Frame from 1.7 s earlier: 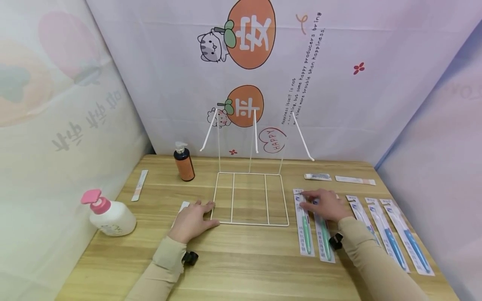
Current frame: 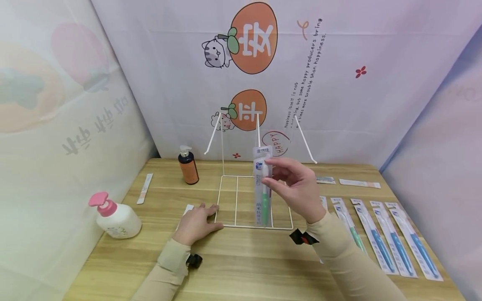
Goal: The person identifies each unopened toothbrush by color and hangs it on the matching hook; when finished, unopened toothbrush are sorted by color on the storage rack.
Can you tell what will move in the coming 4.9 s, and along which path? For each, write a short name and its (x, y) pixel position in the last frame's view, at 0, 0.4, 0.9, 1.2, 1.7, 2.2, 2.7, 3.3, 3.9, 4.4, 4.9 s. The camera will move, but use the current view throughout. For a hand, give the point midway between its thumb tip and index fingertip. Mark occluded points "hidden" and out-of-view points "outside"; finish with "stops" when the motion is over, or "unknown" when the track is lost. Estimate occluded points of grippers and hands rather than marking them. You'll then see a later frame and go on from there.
packaged green toothbrush: (263, 186) (258, 172) (255, 152) (255, 146) (255, 144) (259, 142) stops
right hand: (270, 172) (264, 160) (262, 138) (261, 133) (261, 132) (278, 144) (322, 173) (328, 204) (327, 208) (325, 207) (324, 196)

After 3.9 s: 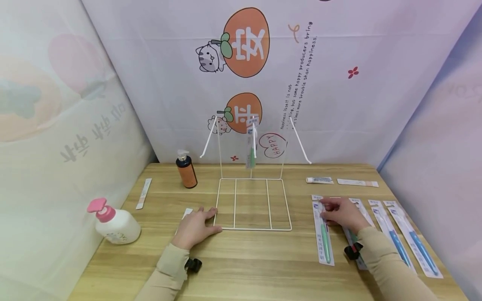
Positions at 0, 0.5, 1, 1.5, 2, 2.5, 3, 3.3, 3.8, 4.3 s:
packaged green toothbrush: (322, 230) (323, 230) (320, 222) (297, 205) (279, 198) (265, 196) (255, 188) (253, 177) (252, 162) (253, 157)
right hand: (325, 209) (323, 207) (322, 196) (301, 181) (284, 177) (272, 179) (259, 173) (259, 163) (260, 147) (260, 142)

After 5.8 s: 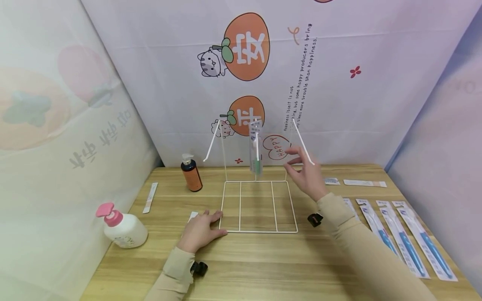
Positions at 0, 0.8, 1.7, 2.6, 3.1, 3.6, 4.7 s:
packaged green toothbrush: (359, 233) (359, 233) (359, 235) (348, 221) (328, 208) (298, 207) (262, 192)
right hand: (290, 159) (341, 181) (352, 209) (346, 195) (329, 185) (301, 188) (266, 179)

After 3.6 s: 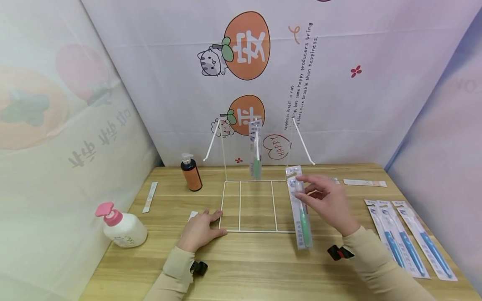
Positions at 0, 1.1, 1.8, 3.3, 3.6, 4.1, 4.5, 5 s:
packaged green toothbrush: (299, 207) (263, 192) (259, 180) (257, 163) stops
right hand: (302, 187) (267, 179) (262, 168) (261, 152) (261, 152) (265, 154) (281, 160) (324, 171)

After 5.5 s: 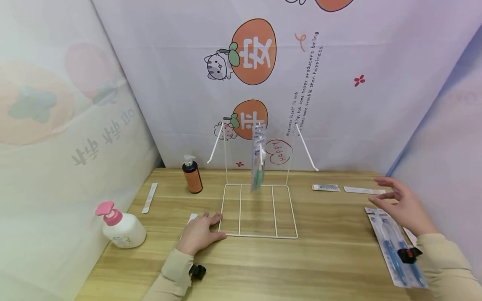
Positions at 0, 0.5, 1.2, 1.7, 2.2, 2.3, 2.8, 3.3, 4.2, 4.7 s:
packaged blue toothbrush: (386, 246) (386, 246) (384, 245) (384, 244) (385, 243) (385, 243) (387, 245) (385, 236) (349, 199) (331, 205)
right hand: (377, 190) (390, 211) (383, 221) (378, 222) (377, 219) (378, 217) (377, 220) (380, 208) (353, 182) (332, 191)

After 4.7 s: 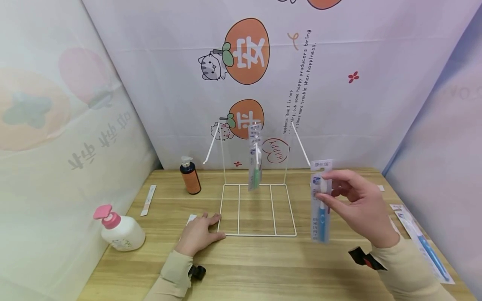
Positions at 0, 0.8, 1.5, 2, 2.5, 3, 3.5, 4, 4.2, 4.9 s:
packaged blue toothbrush: (321, 201) (301, 186) (294, 163) (290, 154) (289, 150) stops
right hand: (327, 188) (309, 171) (301, 150) (297, 140) (296, 137) (296, 137) (302, 140) (332, 155) (351, 164) (394, 201)

